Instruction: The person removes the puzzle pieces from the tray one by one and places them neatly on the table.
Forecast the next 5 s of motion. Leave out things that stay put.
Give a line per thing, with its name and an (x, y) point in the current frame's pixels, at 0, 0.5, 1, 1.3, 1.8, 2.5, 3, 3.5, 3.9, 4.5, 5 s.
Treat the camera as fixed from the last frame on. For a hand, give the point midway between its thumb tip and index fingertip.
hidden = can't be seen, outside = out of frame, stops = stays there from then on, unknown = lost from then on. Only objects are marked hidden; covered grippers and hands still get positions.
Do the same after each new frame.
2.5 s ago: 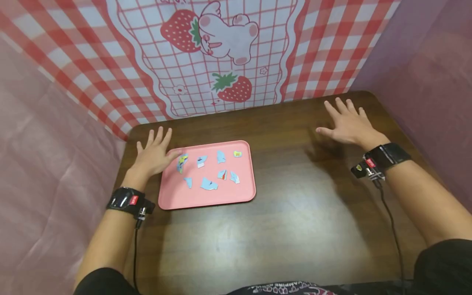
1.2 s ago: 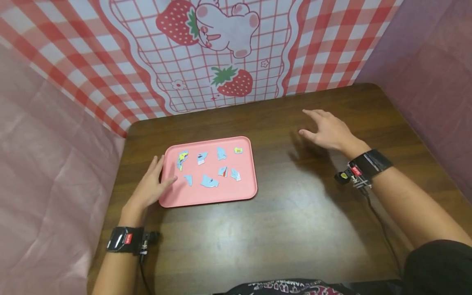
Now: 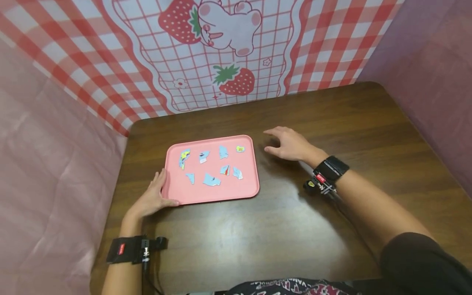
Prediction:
small yellow-green puzzle piece: (240, 149) (240, 149) (240, 149) (240, 149) (240, 149) (239, 149) (239, 149) (242, 147) (248, 142) (262, 137) (272, 140)
right hand: (269, 141) (257, 147) (250, 147) (247, 148) (245, 149) (246, 149) (245, 149) (247, 146) (253, 141) (269, 136) (278, 139)

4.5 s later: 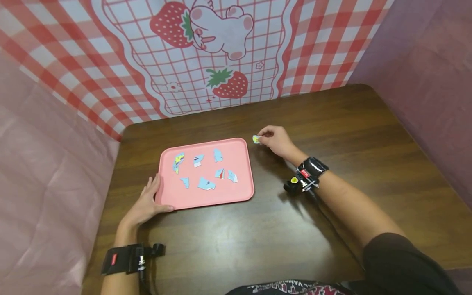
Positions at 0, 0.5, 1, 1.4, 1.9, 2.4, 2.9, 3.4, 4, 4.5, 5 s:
small yellow-green puzzle piece: (256, 139) (266, 142) (264, 145) stops
blue puzzle piece with white tip: (232, 176) (232, 176) (232, 176) (232, 176) (232, 176) (232, 176) (232, 176) (231, 175) (230, 175) (232, 175) (237, 164)
right hand: (263, 138) (271, 141) (269, 143) (269, 143) (269, 141) (251, 151) (239, 165) (235, 176) (235, 176) (237, 171) (243, 162)

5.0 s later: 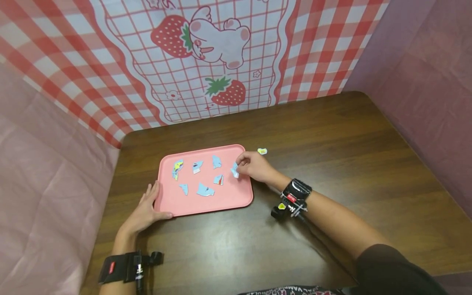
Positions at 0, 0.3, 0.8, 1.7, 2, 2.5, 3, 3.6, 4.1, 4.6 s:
blue puzzle piece with white tip: (235, 170) (243, 164) (257, 155) (273, 148) stops
right hand: (241, 167) (249, 161) (262, 153) (280, 145) (280, 144) (280, 145) (280, 143) (280, 142) (265, 146) (240, 161)

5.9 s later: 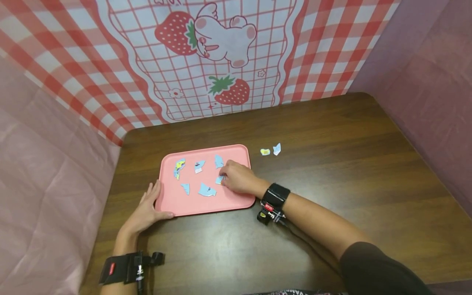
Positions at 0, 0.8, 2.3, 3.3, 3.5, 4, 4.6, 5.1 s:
blue puzzle piece with red stripe: (220, 179) (224, 176) (276, 150) (289, 147) stops
right hand: (225, 179) (230, 173) (280, 147) (293, 144) (294, 145) (295, 144) (274, 146) (247, 151)

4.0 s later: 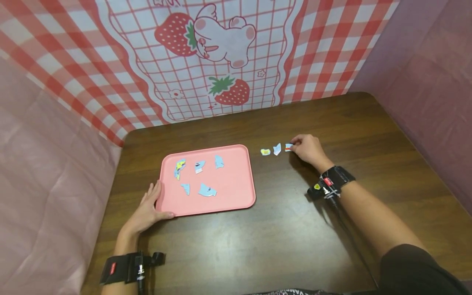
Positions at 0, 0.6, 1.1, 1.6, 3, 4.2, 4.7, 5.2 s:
plain light blue puzzle piece: (220, 162) (220, 162) (220, 162) (220, 162) (218, 161) (235, 156) (251, 151) (270, 147)
right hand: (295, 144) (275, 146) (247, 151) (230, 155) (224, 159) (239, 155) (256, 151) (274, 148)

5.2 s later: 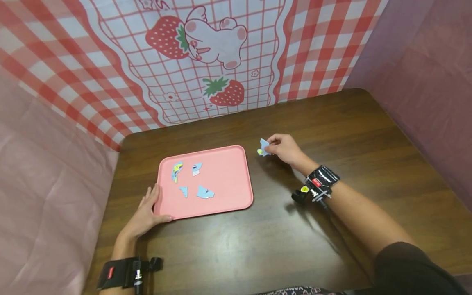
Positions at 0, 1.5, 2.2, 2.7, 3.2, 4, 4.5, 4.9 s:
plain light blue puzzle piece: (265, 147) (301, 142) stops
right hand: (269, 147) (306, 140) (306, 141) (306, 141) (307, 137) (303, 135) (283, 142) (262, 149)

